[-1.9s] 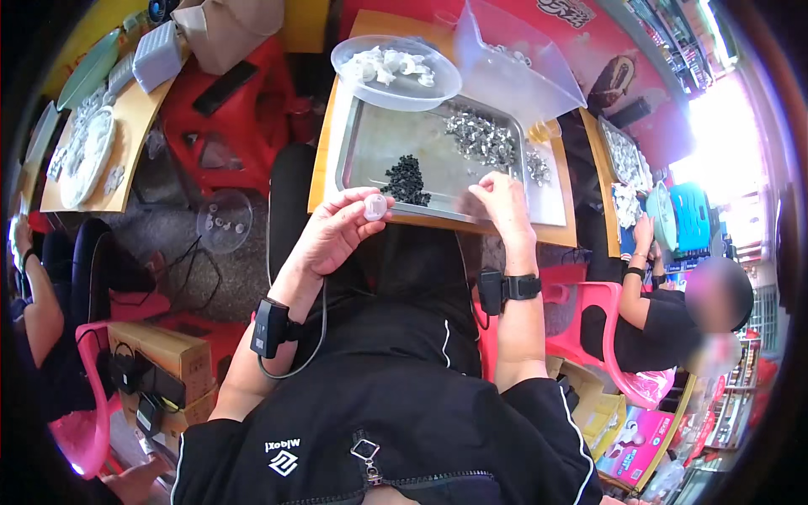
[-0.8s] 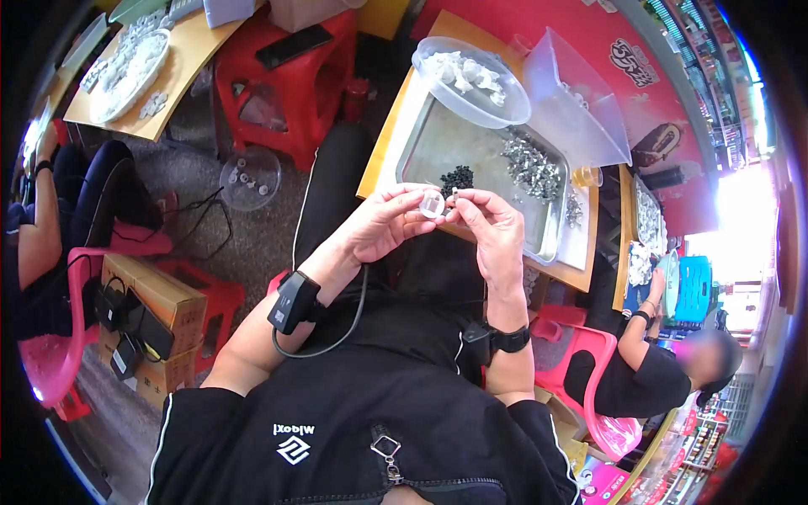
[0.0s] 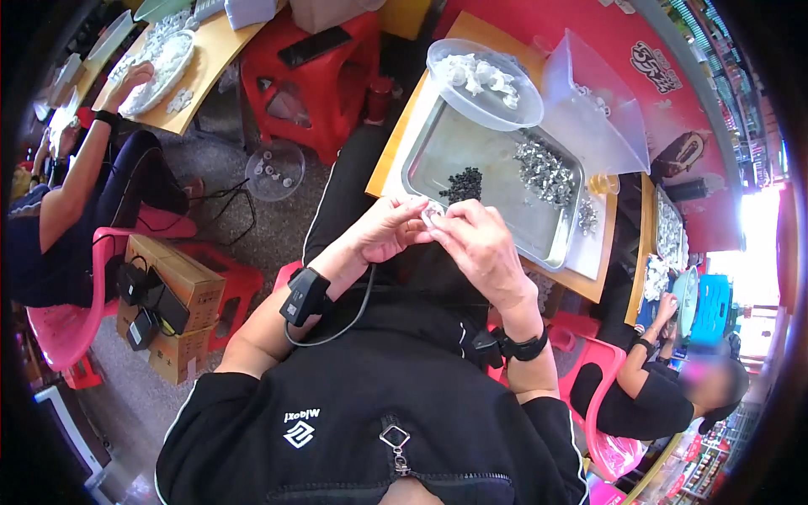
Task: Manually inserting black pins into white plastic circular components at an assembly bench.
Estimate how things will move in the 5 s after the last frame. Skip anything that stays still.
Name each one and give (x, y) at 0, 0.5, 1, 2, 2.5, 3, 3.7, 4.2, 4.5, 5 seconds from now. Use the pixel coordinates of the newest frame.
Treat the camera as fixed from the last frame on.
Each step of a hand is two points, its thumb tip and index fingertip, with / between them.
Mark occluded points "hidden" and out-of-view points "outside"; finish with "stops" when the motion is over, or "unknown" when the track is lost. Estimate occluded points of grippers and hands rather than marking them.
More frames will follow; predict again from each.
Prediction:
white plastic circular component: (432, 215) (457, 222) (472, 218) (423, 159) (478, 197) (477, 202) (471, 211) (471, 212) (468, 217) (468, 228)
small black pin: hidden hidden hidden (479, 178) (500, 194) (507, 200) hidden hidden hidden hidden
left hand: (420, 198)/(434, 206) (444, 203)/(456, 212) (463, 203)/(470, 211) (409, 138)/(427, 149) (467, 175)/(479, 188) (467, 180)/(479, 192) (472, 186)/(472, 202) (473, 188)/(471, 204) (471, 193)/(468, 207) (473, 200)/(473, 222)
right hand: (439, 236)/(438, 217) (463, 242)/(466, 221) (471, 240)/(476, 221) (484, 176)/(484, 177) (512, 191)/(509, 182) (514, 202)/(511, 194) (483, 211)/(486, 200) (485, 213)/(489, 203) (483, 215)/(487, 206) (487, 228)/(488, 215)

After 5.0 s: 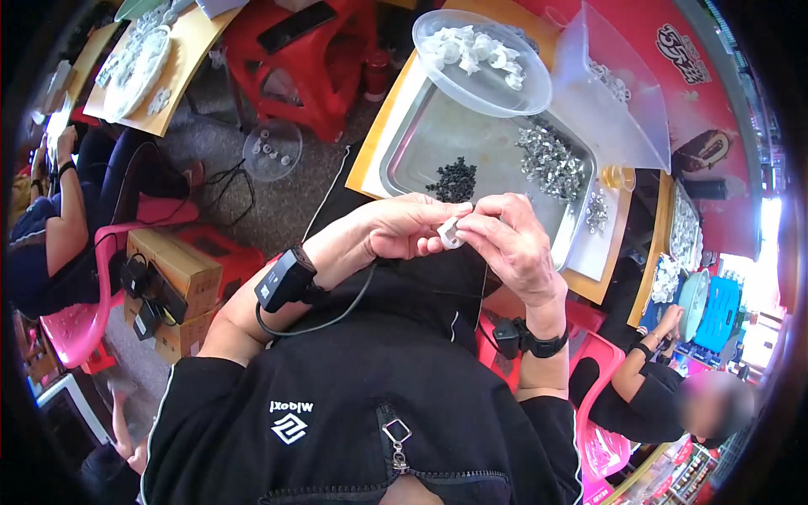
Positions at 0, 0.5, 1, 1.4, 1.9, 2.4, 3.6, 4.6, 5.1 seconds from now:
white plastic circular component: (449, 232) (450, 233) (450, 238) (611, 111) hidden hidden hidden hidden hidden
white plastic circular component: hidden hidden hidden hidden (512, 81) (515, 102) (452, 200) (450, 201) (462, 204)
left hand: (458, 198)/(458, 223) (453, 203)/(453, 223) (459, 221)/(453, 234) (437, 188)/(456, 199) (428, 191)/(449, 202) (428, 179)/(447, 186) (440, 181)/(455, 185) (436, 182)/(453, 186) (451, 183)/(467, 187)
right hand: (470, 233)/(470, 221) (467, 228)/(468, 218) (465, 238)/(468, 226) (619, 127)/(612, 121) (517, 78)/(527, 74) (517, 109)/(525, 81) (532, 201)/(535, 194) (543, 207)/(538, 194) (545, 203)/(535, 195)

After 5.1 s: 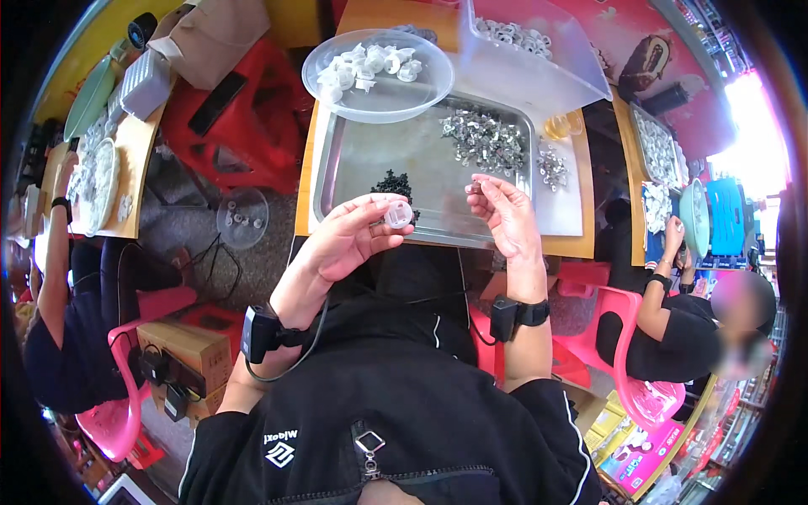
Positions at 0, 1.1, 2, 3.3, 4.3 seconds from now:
white plastic circular component: (398, 215) (390, 216) (389, 232) (373, 220) (360, 234)
left hand: (378, 200)/(398, 197) (372, 201)/(393, 201) (376, 207)/(393, 222) (355, 204)/(378, 209) (349, 205)/(368, 219)
right hand: (487, 182)/(475, 177) (407, 218)/(406, 205) (399, 245)/(392, 227) (463, 174)/(463, 171) (368, 232)/(361, 225)

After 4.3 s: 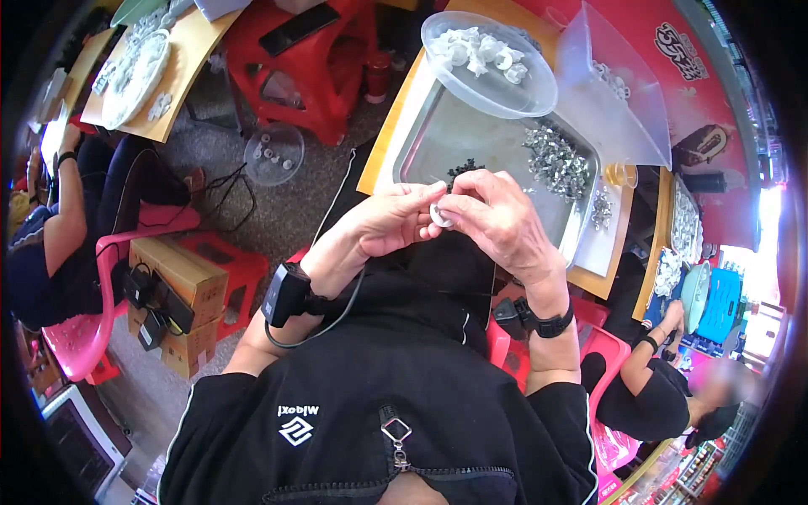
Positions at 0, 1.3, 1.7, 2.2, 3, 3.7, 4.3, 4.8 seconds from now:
white plastic circular component: (441, 213) (435, 197) (443, 198) (460, 201) (464, 204) (457, 228) (449, 238) (447, 245)
small black pin: hidden (483, 206) (511, 197) (533, 195) (512, 200) hidden hidden hidden
left hand: (435, 181)/(448, 200) (425, 173)/(441, 187) (432, 173)/(448, 184) (451, 177)/(464, 188) (452, 179)/(467, 195) (459, 199)/(460, 212) (456, 203)/(450, 230) (454, 209)/(449, 234)
right hand: (453, 214)/(452, 206) (493, 209)/(493, 202) (511, 202)/(513, 199) (539, 198)/(539, 199) (518, 204)/(518, 194) (473, 227)/(480, 218) (466, 232)/(470, 223) (460, 248)/(464, 238)

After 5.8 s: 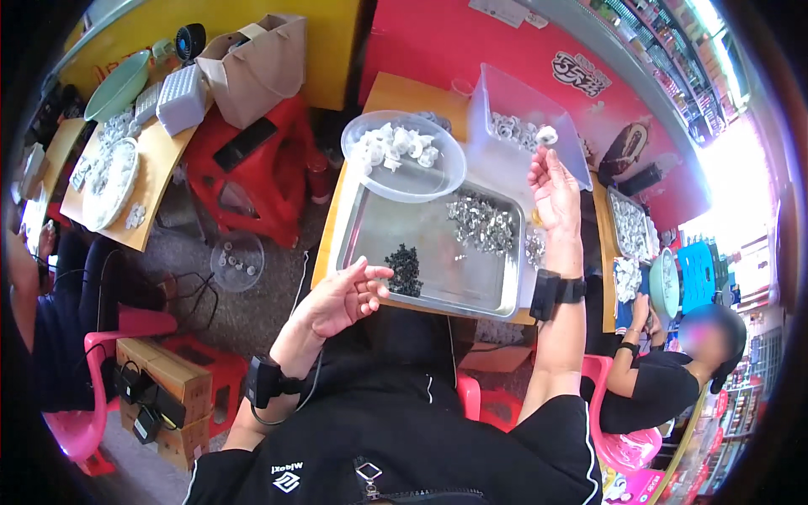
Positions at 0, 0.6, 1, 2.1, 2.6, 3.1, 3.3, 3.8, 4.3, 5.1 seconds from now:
white plastic circular component: hidden (429, 161) (389, 259) (393, 282) (393, 277) (394, 274) (394, 273) (393, 279) (393, 293) (380, 283)
small silver metal clip: hidden hidden hidden (458, 257) (451, 258) (401, 267) hidden hidden hidden hidden
left hand: (358, 255)/(388, 272) (346, 270)/(368, 275) (373, 254)/(386, 250) (380, 269)/(393, 269) (378, 262)/(392, 264) (377, 264)/(391, 262) (377, 264)/(392, 263) (378, 265)/(393, 270) (383, 275)/(395, 284) (366, 269)/(383, 273)
right hand: (549, 153)/(538, 148) (428, 162)/(435, 152) (393, 268)/(396, 246) (466, 256)/(466, 250) (459, 258)/(453, 252) (411, 276)/(411, 268) (407, 280)/(409, 271) (406, 293)/(402, 278) (405, 307)/(398, 291) (406, 239)/(406, 238)

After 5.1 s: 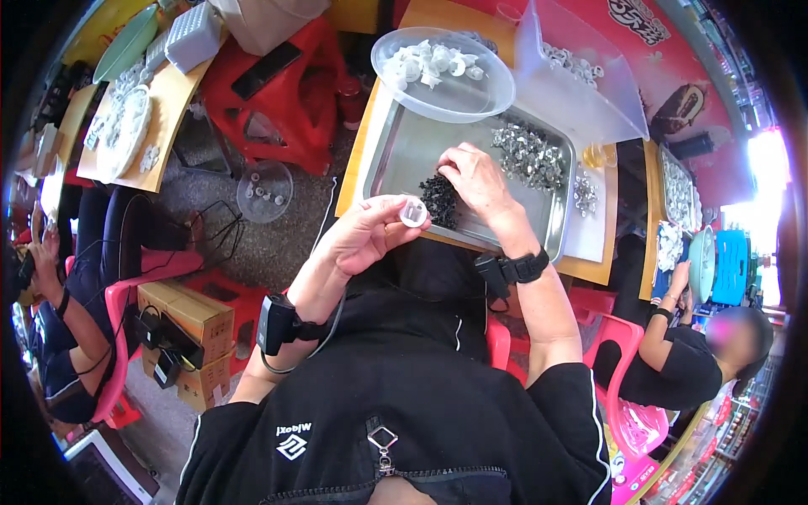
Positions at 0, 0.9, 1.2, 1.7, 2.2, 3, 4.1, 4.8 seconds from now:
white plastic circular component: (413, 212) (427, 208) (430, 210) (421, 221) (420, 229) (417, 243) hidden hidden
small black pin: (438, 170) (465, 193) (463, 198) hidden hidden hidden hidden hidden
left hand: (397, 196)/(417, 201) (408, 192)/(429, 195) (413, 193)/(433, 198) (412, 194)/(424, 207) (416, 203)/(422, 215) (418, 211)/(422, 233) (404, 209)/(417, 200) (384, 198)/(401, 196)
right hand: (444, 166)/(445, 164) (475, 194)/(464, 186) (468, 201)/(465, 195) (434, 219)/(433, 206) (433, 222)/(434, 215) (434, 240)/(432, 236) (520, 139)/(518, 142) (460, 67)/(462, 60)

